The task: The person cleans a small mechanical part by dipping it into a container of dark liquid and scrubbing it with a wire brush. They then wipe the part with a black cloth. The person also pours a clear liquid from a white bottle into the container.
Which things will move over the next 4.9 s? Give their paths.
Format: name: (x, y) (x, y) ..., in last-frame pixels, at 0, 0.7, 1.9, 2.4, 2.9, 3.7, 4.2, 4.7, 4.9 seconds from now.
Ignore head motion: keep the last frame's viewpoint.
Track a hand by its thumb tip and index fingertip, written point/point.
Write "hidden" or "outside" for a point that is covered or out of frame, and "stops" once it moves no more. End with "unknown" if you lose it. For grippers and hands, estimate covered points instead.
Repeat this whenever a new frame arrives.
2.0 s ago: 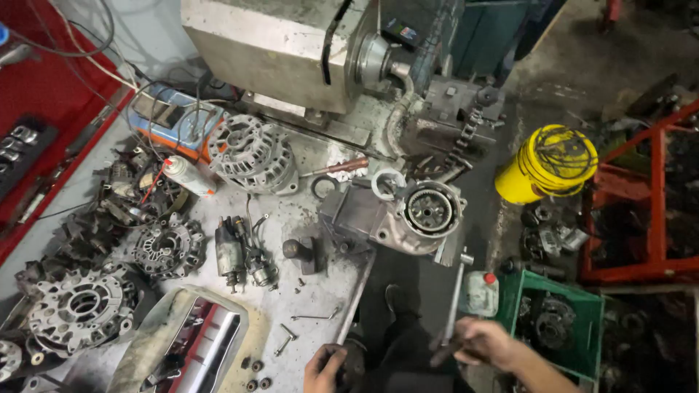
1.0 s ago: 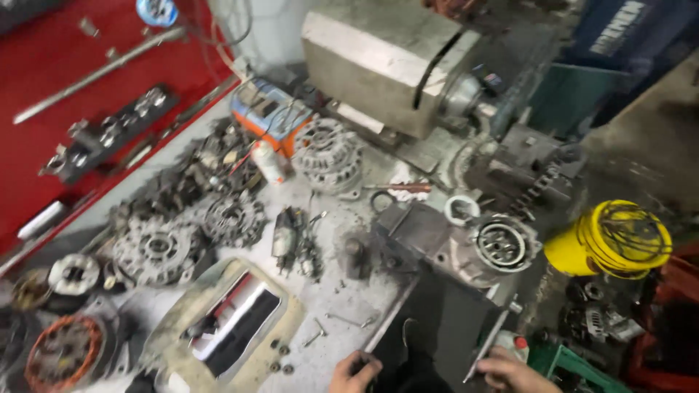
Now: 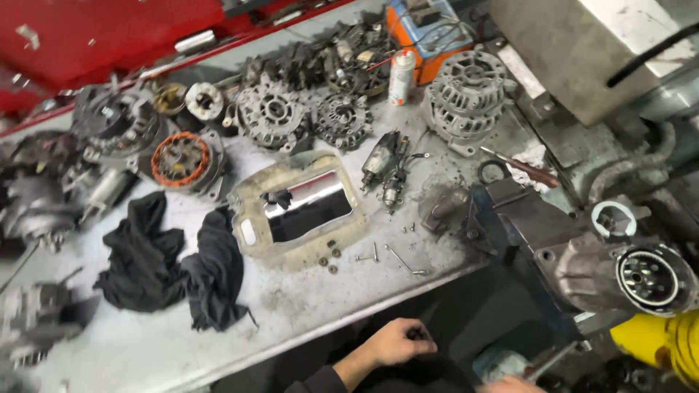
dark grey-black cloth: (215, 273) (215, 273) (215, 273) (215, 273) (215, 273) (235, 231) (232, 232) (230, 226) (227, 228)
left hand: (432, 350)/(428, 345) (414, 371)/(402, 358) outside unknown
right hand: outside/(475, 388) outside outside outside (327, 316)/(332, 306) (380, 154)/(389, 153) (381, 163)/(400, 134) (368, 196)/(383, 163) (363, 215)/(371, 187)

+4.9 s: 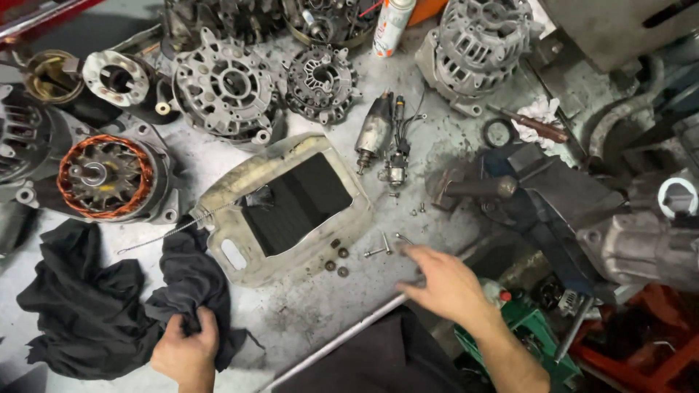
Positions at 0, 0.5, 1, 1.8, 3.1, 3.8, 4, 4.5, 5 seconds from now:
small dark motor part with wires: (398, 158) (398, 158) (398, 158) (415, 171) (298, 228) (272, 218) (272, 219) (249, 234) (250, 241)
brush with twisted wire handle: (216, 212) (216, 212) (216, 212) (216, 212) (216, 212) (216, 212) (216, 212) (177, 197) (184, 189)
short sledge hammer: (467, 189) (465, 193) (481, 165) (479, 171) stops
dark grey-black cloth: (191, 293) (189, 294) (196, 296) (199, 296) (155, 298) stops
left hand: (202, 305)/(193, 328) (199, 307)/(191, 328) (204, 309)/(194, 326) (206, 307)/(197, 327) (260, 240)/(259, 242) (227, 233)/(215, 226) (229, 247)/(211, 230) (227, 262)/(211, 244) (219, 272)/(198, 257)
right hand: (399, 294)/(400, 247) (442, 222)/(479, 208) (476, 160)/(495, 164) (394, 185)/(429, 173) (302, 271)/(294, 228) (295, 229)/(296, 204) (226, 198)/(211, 188) (175, 230)/(169, 215) (173, 211)/(170, 203)

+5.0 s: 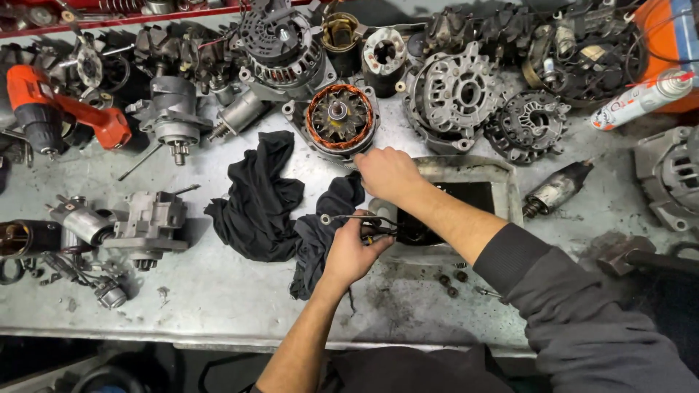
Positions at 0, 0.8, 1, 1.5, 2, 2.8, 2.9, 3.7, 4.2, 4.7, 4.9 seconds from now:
small dark motor part with wires: (384, 227) (428, 223) (415, 227) (401, 240) (386, 263) (387, 260) (386, 261) (386, 254) (383, 257) (388, 254) (388, 253)
brush with twisted wire handle: (355, 162) (525, 218) (520, 224) (501, 247) (491, 257) (469, 238) (467, 238) (462, 245) (452, 247) (449, 242) (468, 237)
cut-open plastic container of dark liquid: (443, 212) (443, 212) (437, 215) (419, 227) (414, 242) (406, 244) (403, 235) stops
left hand: (391, 240)/(376, 220) (422, 229)/(413, 208) (397, 221)/(389, 210) (370, 240)/(361, 230) (349, 272)/(332, 272) (367, 286)/(366, 269) (368, 285)/(368, 266) (370, 274)/(369, 258) stops
right hand: (369, 175)/(368, 168) (515, 221)/(522, 211) (507, 221)/(511, 213) (489, 231)/(484, 220) (479, 250)/(480, 237) (483, 256)/(467, 236) (473, 251)/(461, 237) (443, 254)/(430, 239) (439, 257)/(428, 242) (436, 251)/(425, 239) (445, 253)/(434, 241)

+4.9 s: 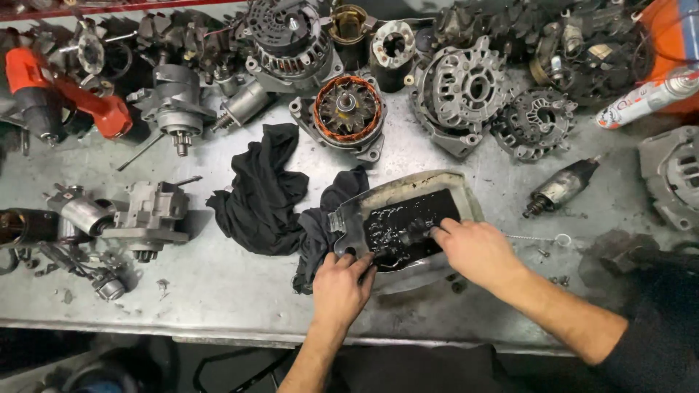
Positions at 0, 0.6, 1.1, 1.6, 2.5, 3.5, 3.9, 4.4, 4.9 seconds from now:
small dark motor part with wires: (387, 252) (385, 253) (383, 256) (388, 256) (374, 246) (366, 249) (363, 246) (368, 242) (367, 237)
brush with twisted wire handle: (470, 234) (462, 248) (463, 245) (454, 231) (472, 223) (479, 235) (476, 229) (462, 234) (460, 223)
left hand: (372, 270)/(369, 255) (371, 269)/(367, 255) (371, 271)/(364, 259) (360, 277)/(371, 257) (369, 281)/(369, 271) (343, 257)/(283, 230) (344, 260)/(330, 233) (341, 263)/(342, 246) (340, 264)/(344, 247)
right hand: (446, 251)/(435, 239) (443, 259)/(441, 259) (450, 252)/(449, 252) (438, 241)/(426, 232) (453, 234)/(439, 220) (457, 238)/(451, 232) (453, 236)/(447, 230) (443, 241)/(428, 230) (437, 234)/(428, 230)

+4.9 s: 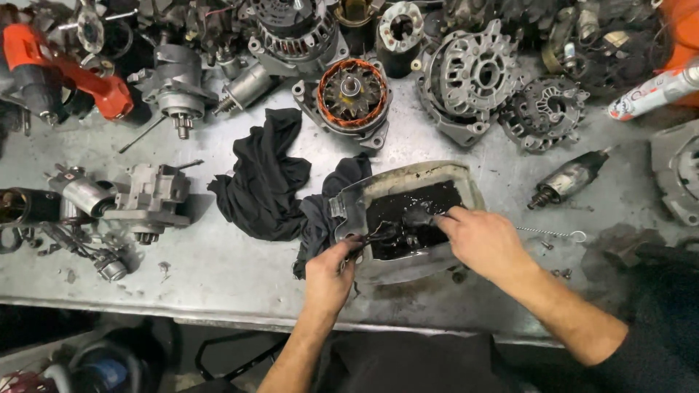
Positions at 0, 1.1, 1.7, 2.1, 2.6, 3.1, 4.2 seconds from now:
small dark motor part with wires: (380, 234) (377, 238) (376, 237) (382, 241) (385, 241) (384, 247) (398, 237)
brush with twisted wire handle: (476, 224) (475, 244) (465, 237) (483, 225) (484, 222) (472, 216) (478, 225)
left hand: (352, 259)/(357, 242) (349, 257)/(355, 239) (351, 260)/(355, 239) (355, 259)/(359, 237) (360, 257)/(362, 237) (364, 253)/(355, 236) (366, 246)/(359, 242)
right hand: (452, 234)/(443, 229) (458, 255)/(442, 238) (451, 239)/(435, 227) (458, 235)/(446, 224) (462, 232)/(448, 221) (456, 229)/(442, 219) (454, 230)/(443, 217)

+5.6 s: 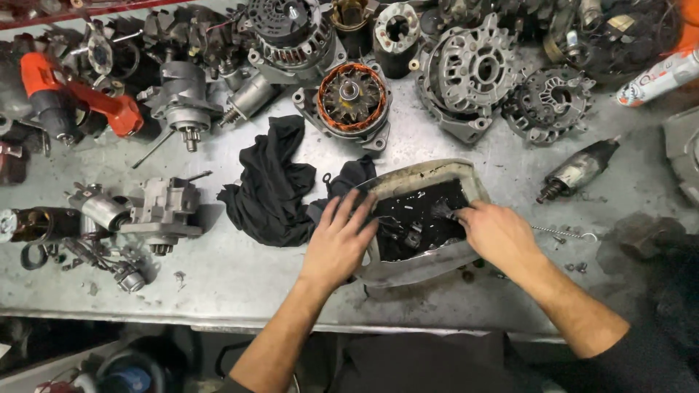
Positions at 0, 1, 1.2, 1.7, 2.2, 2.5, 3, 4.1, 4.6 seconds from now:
small dark motor part with wires: (401, 231) (401, 234) (388, 225) (377, 227) (379, 221) (378, 219) (379, 217) (378, 217) (388, 240)
brush with twisted wire handle: (497, 222) (496, 220) (497, 220) (454, 226) (458, 223) (457, 228) (442, 229) (461, 216) (462, 216)
left hand: (361, 235)/(371, 217) (365, 236)/(364, 234) (373, 242)/(363, 243) (365, 237)/(357, 248) (363, 234)/(358, 246) (361, 231)/(356, 245) (361, 233)/(355, 247) (365, 242)/(357, 249) (363, 261)/(365, 247)
right hand: (465, 224)/(461, 217) (463, 221)/(463, 213) (465, 222)/(464, 218) (430, 232)/(421, 220) (436, 230)/(426, 219) (430, 231)/(425, 230) (420, 232)/(417, 230) (439, 221)/(436, 220) (440, 221)/(425, 211)

